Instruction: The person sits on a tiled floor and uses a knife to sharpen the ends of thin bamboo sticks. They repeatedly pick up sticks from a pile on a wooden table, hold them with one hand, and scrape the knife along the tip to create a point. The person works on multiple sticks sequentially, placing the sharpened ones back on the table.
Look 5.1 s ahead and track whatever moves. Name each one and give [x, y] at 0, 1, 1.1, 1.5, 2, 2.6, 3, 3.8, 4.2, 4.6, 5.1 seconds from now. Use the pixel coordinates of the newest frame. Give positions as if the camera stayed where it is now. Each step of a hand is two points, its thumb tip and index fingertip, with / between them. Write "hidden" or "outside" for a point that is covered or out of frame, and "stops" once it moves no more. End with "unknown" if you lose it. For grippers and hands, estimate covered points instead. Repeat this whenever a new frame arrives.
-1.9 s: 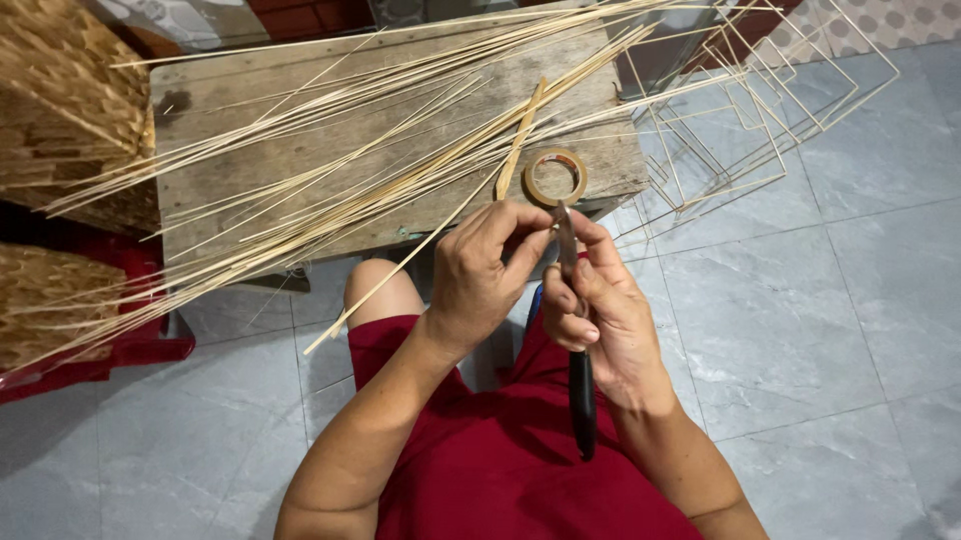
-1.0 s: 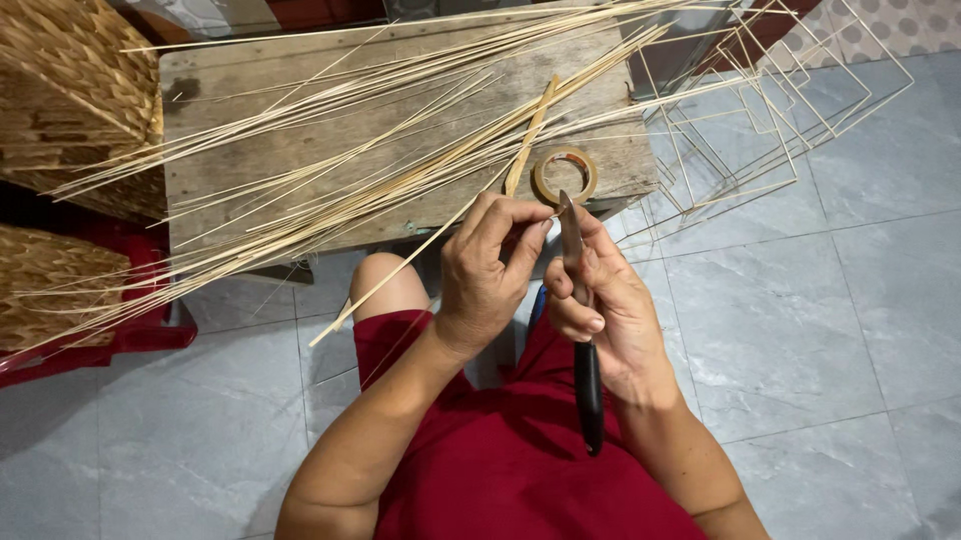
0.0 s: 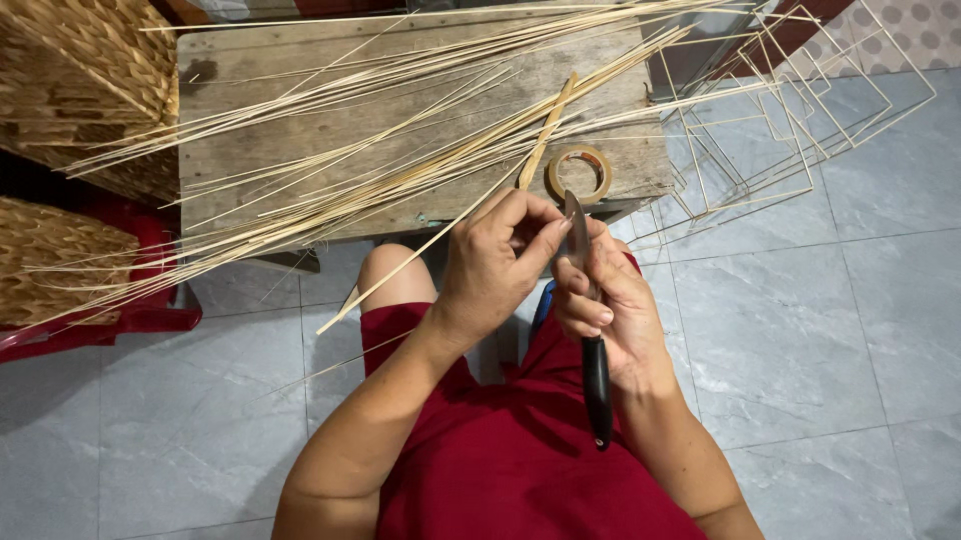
black-handled knife: [590, 322] [573, 332] [571, 339] [574, 331] [531, 334] [557, 320] [541, 327] [545, 321] [552, 328] [605, 321] [654, 310]
thin bamboo stick: [562, 222] [552, 238] [551, 238] [551, 231] [479, 250] [504, 217] [484, 243] [490, 236] [486, 276] [491, 323] [628, 260]
thin split bamboo sliver: hidden hidden hidden hidden hidden hidden hidden hidden hidden [463, 65] [363, 132]
left hand: [563, 223]/[552, 218] [567, 199]/[552, 196] [568, 195]/[552, 191] [593, 186]/[581, 184] [621, 43]/[591, 28] [597, 123]/[582, 136] [588, 39]/[553, 48] [610, 63]/[598, 74] unknown
right hand: [605, 245]/[579, 225] [571, 242]/[550, 214] [566, 247]/[544, 218] [567, 245]/[552, 226] [507, 263]/[483, 245] [534, 238]/[520, 223] [512, 257]/[489, 241] [516, 251]/[495, 234] [518, 267]/[500, 252] [583, 260]/[566, 235] [661, 253]/[657, 225]

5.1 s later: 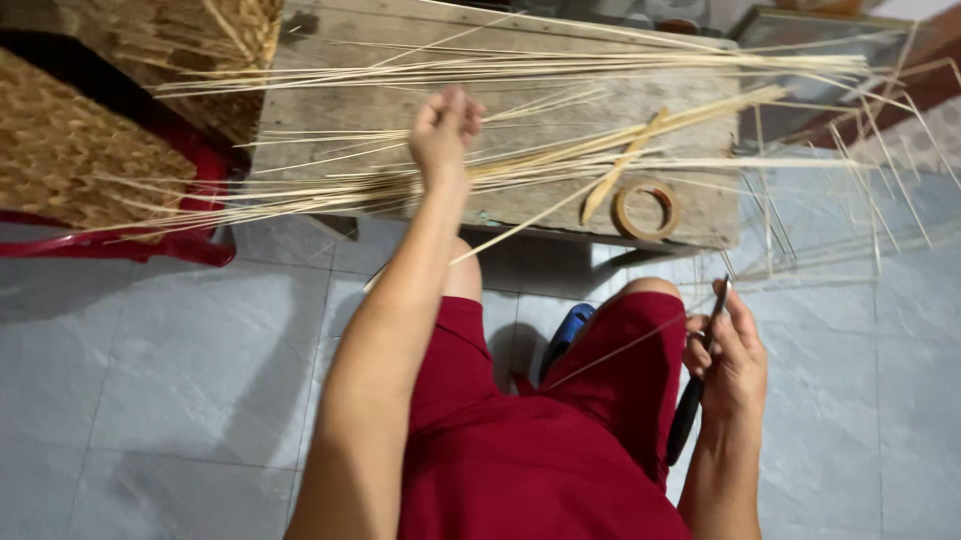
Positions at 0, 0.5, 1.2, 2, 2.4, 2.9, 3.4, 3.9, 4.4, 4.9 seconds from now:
black-handled knife: [698, 372] [699, 356] [689, 341] [784, 380] [704, 349] [755, 332] [742, 187] [646, 306] [659, 314] [661, 318]
thin bamboo stick: [683, 315] [703, 293] [672, 291] [659, 296] [614, 282] [606, 245] [528, 84] [446, 102] hidden hidden
thin split bamboo sliver: [451, 126] [487, 124] hidden hidden hidden hidden hidden hidden hidden hidden
thicker pale bamboo stick: [533, 220] [533, 220] [533, 220] [533, 220] [533, 220] [533, 220] [533, 220] [533, 220] [533, 220] [551, 230]
left hand: [458, 91]/[461, 94] [525, 115]/[526, 116] [600, 156]/[594, 151] [487, 293]/[496, 295] [492, 315]/[506, 306] [421, 258]/[434, 250] [369, 113]/[382, 98] [363, 122]/[371, 113] [432, 153]/[440, 147] [516, 256]/[521, 247]
right hand: [721, 317]/[722, 287] [727, 300]/[723, 277] [715, 287]/[709, 262] [856, 327]/[833, 289] [753, 292]/[735, 256] [818, 269]/[798, 244] [768, 116]/[758, 94] [651, 250]/[633, 237] [674, 262]/[651, 247] [679, 270]/[656, 251]

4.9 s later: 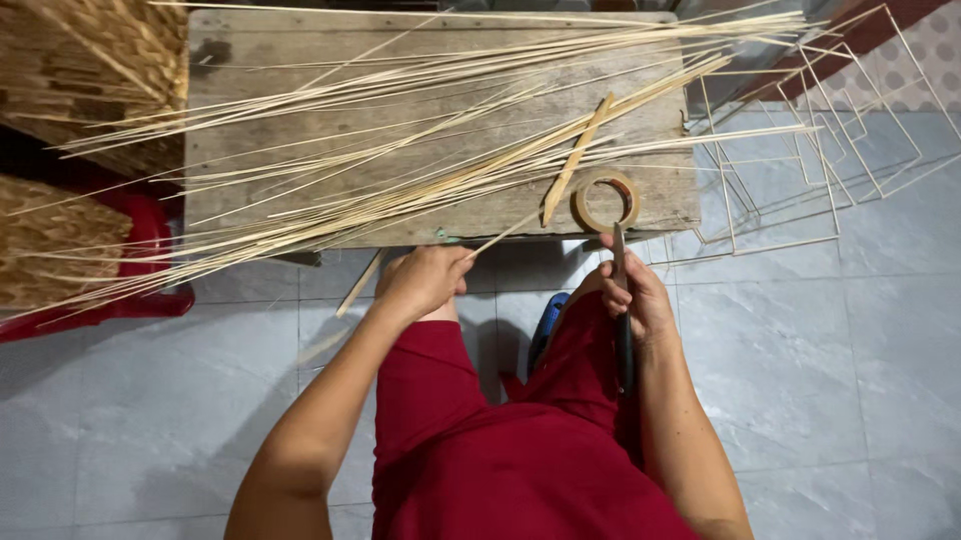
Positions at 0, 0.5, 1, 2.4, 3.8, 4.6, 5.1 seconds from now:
black-handled knife: [622, 307] [600, 317] [649, 346] [605, 424] [604, 424] [596, 415] [583, 418]
thicker pale bamboo stick: [495, 240] [430, 184] [464, 202] [567, 315] [573, 316] [577, 295] [553, 272]
left hand: [466, 268]/[471, 257] [425, 164]/[432, 146] [450, 199]/[446, 192] [570, 335]/[579, 304] [571, 328]/[588, 302] [566, 318]/[566, 288] [677, 260]/[649, 252]
right hand: [633, 257]/[609, 239] [596, 267]/[576, 248] [688, 300]/[654, 275] [624, 366]/[602, 296] [621, 362]/[604, 297] [605, 330]/[581, 280] [564, 328]/[537, 298]

